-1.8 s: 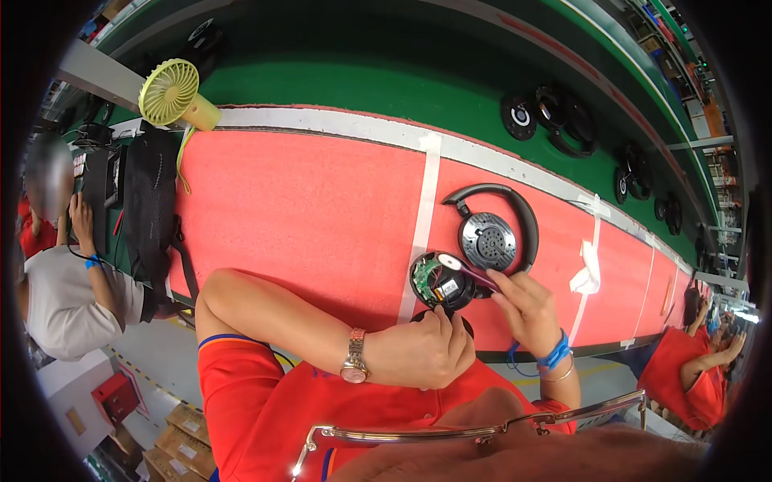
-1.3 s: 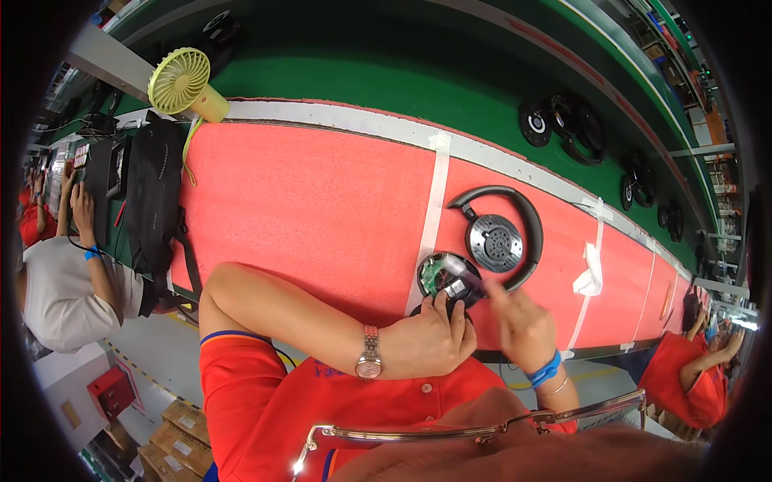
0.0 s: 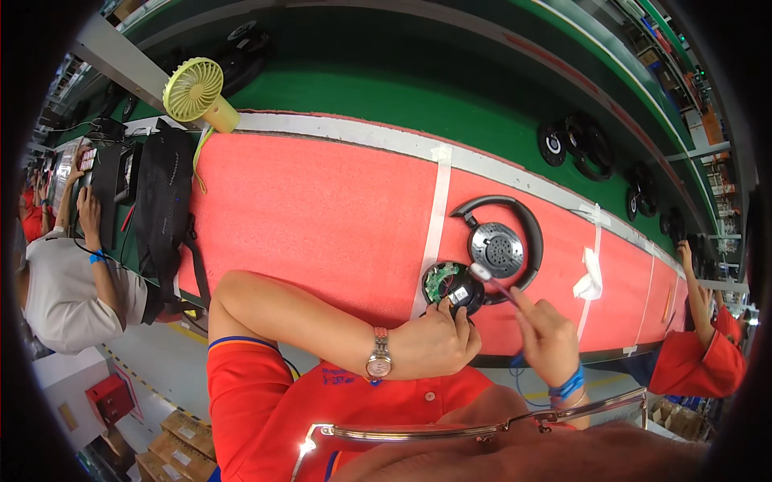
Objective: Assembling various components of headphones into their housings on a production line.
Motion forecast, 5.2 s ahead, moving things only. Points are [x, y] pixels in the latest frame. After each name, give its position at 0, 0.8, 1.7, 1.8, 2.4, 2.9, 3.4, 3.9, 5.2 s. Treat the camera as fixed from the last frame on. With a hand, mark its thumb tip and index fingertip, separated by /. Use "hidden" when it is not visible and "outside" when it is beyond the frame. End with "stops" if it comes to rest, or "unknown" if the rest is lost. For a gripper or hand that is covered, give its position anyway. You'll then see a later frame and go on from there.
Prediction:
pink and white toothbrush: [501, 288] [590, 145] [551, 124] [546, 119] [533, 107] [476, 120] [532, 106] [529, 120] [441, 195]
black headphones with open earcup: [491, 254] [518, 159] [512, 110] stops
round black speaker plate: hidden [443, 167] [458, 120] stops
black headphones with open earcup: [239, 63] [239, 63] [239, 63] [239, 63] [270, 57] [381, 120] [435, 139] [470, 217] [450, 256]
round black speaker plate: [241, 31] [241, 31] [241, 31] [241, 31] [241, 31] [366, 66] [369, 74] [371, 81] [437, 357]
left hand: [450, 339]/[461, 322] [437, 197]/[450, 184] [358, 104]/[374, 71] [362, 105]/[373, 71] [290, 83]/[286, 74] [437, 138]/[434, 115] [377, 62]/[363, 75] [404, 76]/[432, 85] [421, 337]/[435, 309]
right hand: [521, 316]/[521, 287] [545, 182]/[557, 165] [533, 115]/[543, 103] [528, 115]/[540, 99] [510, 115]/[503, 105] [467, 131]/[442, 136] [511, 133]/[487, 123] [528, 179]/[486, 153] [473, 218]/[459, 192]

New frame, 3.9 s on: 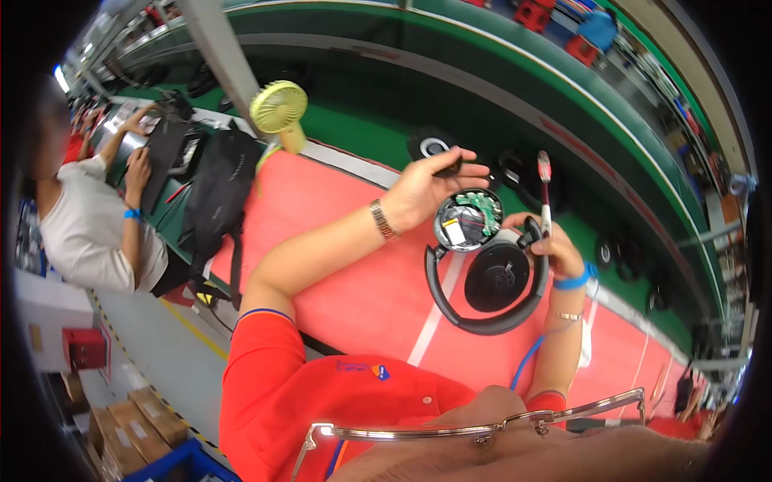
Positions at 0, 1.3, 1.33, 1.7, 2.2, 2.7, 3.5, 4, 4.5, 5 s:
pink and white toothbrush: [545, 200] [463, 253] [466, 260] [469, 334] [445, 336] [474, 340] [554, 254] [531, 182] [537, 192] [531, 182]
black headphones with open earcup: [485, 263] [461, 302] [461, 302] [467, 304] [467, 303] [465, 303] [482, 276] [476, 176] [535, 179] [535, 179]
round black speaker plate: [434, 149] [433, 385] [433, 386] [438, 398] [439, 397] [440, 395] [436, 235] [429, 159] [454, 153] [454, 153]
left hand: [454, 149]/[474, 160] [420, 373]/[437, 351] [420, 374]/[438, 352] [420, 405]/[446, 367] [424, 394]/[447, 366] [428, 385]/[447, 363] [430, 365]/[435, 353] [429, 172]/[437, 157] [408, 163]/[427, 142] [424, 165]/[426, 146]
right hand: [536, 248]/[507, 223] [486, 276]/[479, 252] [488, 285]/[480, 260] [487, 356]/[480, 333] [481, 358]/[472, 335] [495, 362]/[489, 341] [533, 292]/[535, 275] [499, 206]/[511, 200] [525, 181]/[523, 186] [514, 193]/[526, 184]

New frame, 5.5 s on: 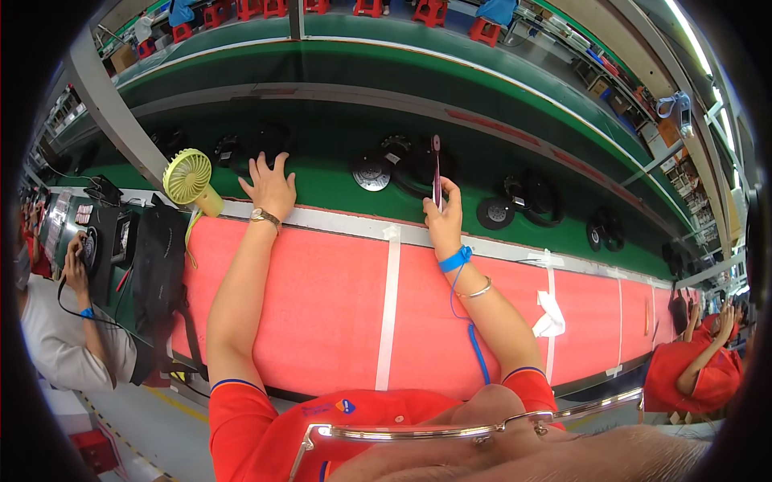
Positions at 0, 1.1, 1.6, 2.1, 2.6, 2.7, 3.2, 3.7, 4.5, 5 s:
pink and white toothbrush: [437, 175] [420, 203] [421, 202] [462, 207] [494, 274] [455, 299] [407, 337] [406, 337] [467, 292] [463, 249]
black headphones with open earcup: [256, 145] [359, 198] [360, 199] [399, 232] [409, 293] [412, 295] [405, 295] [406, 294] [403, 296] [412, 291]
round black speaker plate: hidden [273, 187] [274, 177] [306, 253] [357, 349] [361, 354] [364, 366] [367, 366] [368, 366] [343, 363]
left hand: [291, 177]/[282, 155] [386, 217]/[387, 200] [283, 184]/[286, 168] [335, 245]/[343, 234] [402, 365]/[400, 346] [405, 368]/[402, 348] [409, 376]/[402, 355] [411, 376]/[403, 356] [410, 377]/[403, 357] [392, 374]/[390, 365]
right hand: [426, 200]/[436, 181] [403, 206]/[397, 203] [405, 208]/[400, 198] [457, 228]/[434, 215] [498, 299]/[492, 280] [473, 323]/[462, 300] [440, 356]/[410, 335] [440, 353]/[413, 330] [469, 318]/[466, 294] [456, 269]/[459, 268]

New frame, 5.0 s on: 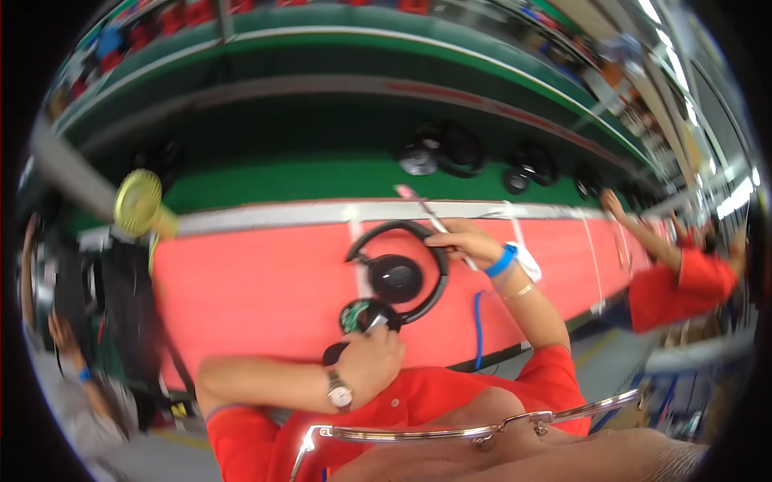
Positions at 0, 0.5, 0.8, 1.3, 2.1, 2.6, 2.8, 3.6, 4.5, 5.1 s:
pink and white toothbrush: [432, 218] [350, 165] [367, 157] [368, 162] [318, 207] [317, 232] [348, 215] [299, 194] [338, 160] [373, 271]
black headphones with open earcup: [393, 277] [385, 188] [399, 165] [373, 142] [403, 145] stops
round black speaker plate: [337, 355] hidden hidden hidden hidden hidden hidden [374, 162] stops
left hand: [386, 355]/[381, 347] [259, 185]/[270, 160] [263, 179]/[269, 158] [272, 179]/[271, 153] [260, 183]/[271, 154] [262, 179]/[268, 156] [270, 179]/[271, 160] [270, 180]/[271, 173] [276, 180]/[276, 175] [277, 180]/[277, 175]
right hand: [428, 240]/[430, 238] [348, 205]/[358, 189] [345, 199]/[358, 180] [359, 169]/[360, 152] [334, 225]/[329, 211] [335, 241]/[343, 232] [344, 239]/[355, 230] [326, 238]/[330, 239] [349, 225]/[355, 234] [328, 249]/[325, 246]

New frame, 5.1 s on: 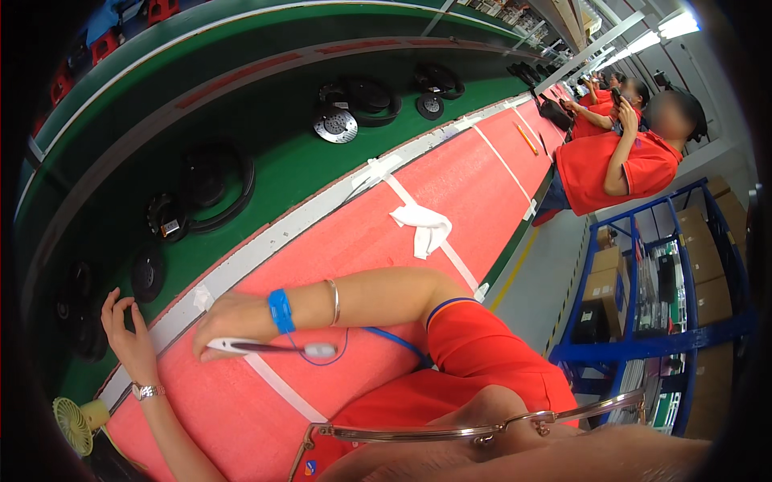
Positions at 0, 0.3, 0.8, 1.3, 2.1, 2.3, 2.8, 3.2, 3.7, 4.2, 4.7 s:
pink and white toothbrush: [268, 348] [269, 339] [188, 343] [168, 294] [266, 415] [249, 338] [196, 272] [194, 332] [186, 299] [195, 345] [198, 245]
left hand: [129, 308]/[127, 302] [130, 307]/[127, 301] [126, 307]/[122, 301] [127, 307]/[122, 298] [127, 305]/[123, 298] [128, 304]/[125, 298] [125, 301]/[119, 296] [125, 298]/[122, 294] [126, 299]/[124, 295] [121, 298]/[103, 291] [124, 298]/[104, 290]
right hand: [209, 360]/[205, 357] [205, 360]/[207, 363] [214, 362]/[214, 355] [196, 329]/[183, 296] [241, 418]/[234, 418] [202, 337]/[210, 352] [183, 291]/[188, 299] [199, 319]/[193, 315] [193, 310]/[205, 318] [210, 344]/[229, 330] [196, 260]/[231, 264]

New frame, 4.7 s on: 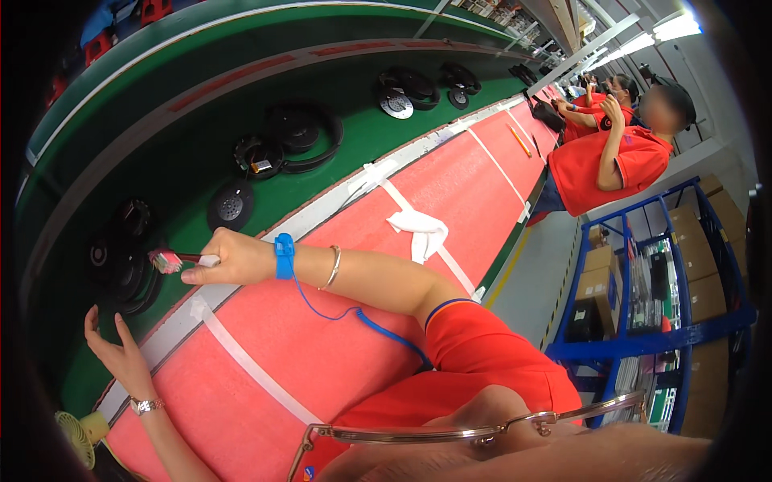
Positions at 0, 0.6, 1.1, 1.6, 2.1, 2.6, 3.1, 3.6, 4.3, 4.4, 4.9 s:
pink and white toothbrush: [188, 258] [186, 262] [196, 232] [244, 204] [249, 236] [239, 210] [196, 304] [192, 302] [189, 248] [184, 233] [188, 237]
left hand: [111, 317]/[91, 308] [197, 329]/[184, 307] [192, 330]/[186, 309] [200, 328]/[192, 302] [176, 319]/[168, 305] [135, 314]/[116, 300] [89, 340]/[66, 350] [74, 348]/[57, 356] [79, 327]/[63, 316] [97, 316]/[76, 301] [168, 309]/[153, 289]
right hand: [187, 275]/[225, 278] [184, 283]/[206, 284] [168, 267]/[209, 272] [195, 203]/[228, 227] [188, 238]/[226, 260] [202, 206]/[227, 229] [207, 305]/[212, 295] [202, 306]/[210, 297] [190, 278]/[195, 278] [184, 269]/[186, 274] [185, 276]/[187, 260]

